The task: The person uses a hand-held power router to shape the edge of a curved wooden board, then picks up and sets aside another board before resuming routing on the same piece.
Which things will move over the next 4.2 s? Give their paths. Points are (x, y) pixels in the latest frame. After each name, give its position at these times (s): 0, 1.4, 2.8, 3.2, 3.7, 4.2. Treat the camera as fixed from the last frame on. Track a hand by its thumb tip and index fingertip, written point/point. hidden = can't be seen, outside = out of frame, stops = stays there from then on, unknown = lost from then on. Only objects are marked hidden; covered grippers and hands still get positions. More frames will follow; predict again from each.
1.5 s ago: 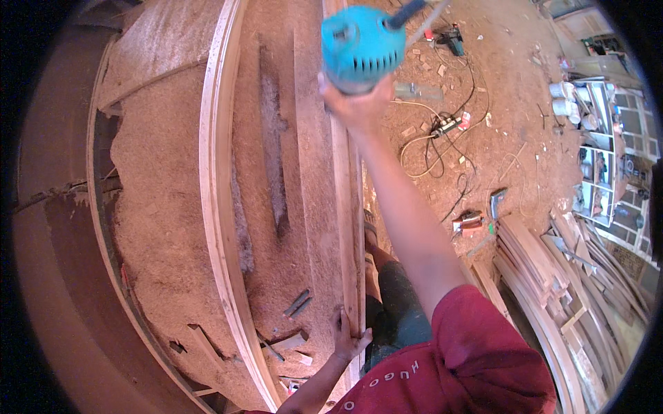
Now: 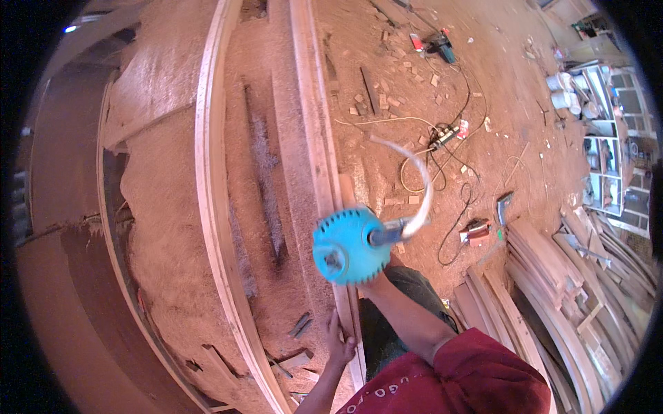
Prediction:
blue corded hand-held router: (351, 248) (339, 105) (349, 108) (314, 40) (329, 127) (345, 225)
left hand: (351, 333)/(331, 306) (360, 334)/(341, 315) (362, 334)/(345, 315) (368, 335)/(341, 316) (368, 336)/(339, 318) (353, 341)/(336, 317)
right hand: (336, 244)/(339, 225) (297, 129)/(331, 96) (300, 142)/(332, 107) (279, 65)/(322, 35) outside (315, 261)/(360, 218)

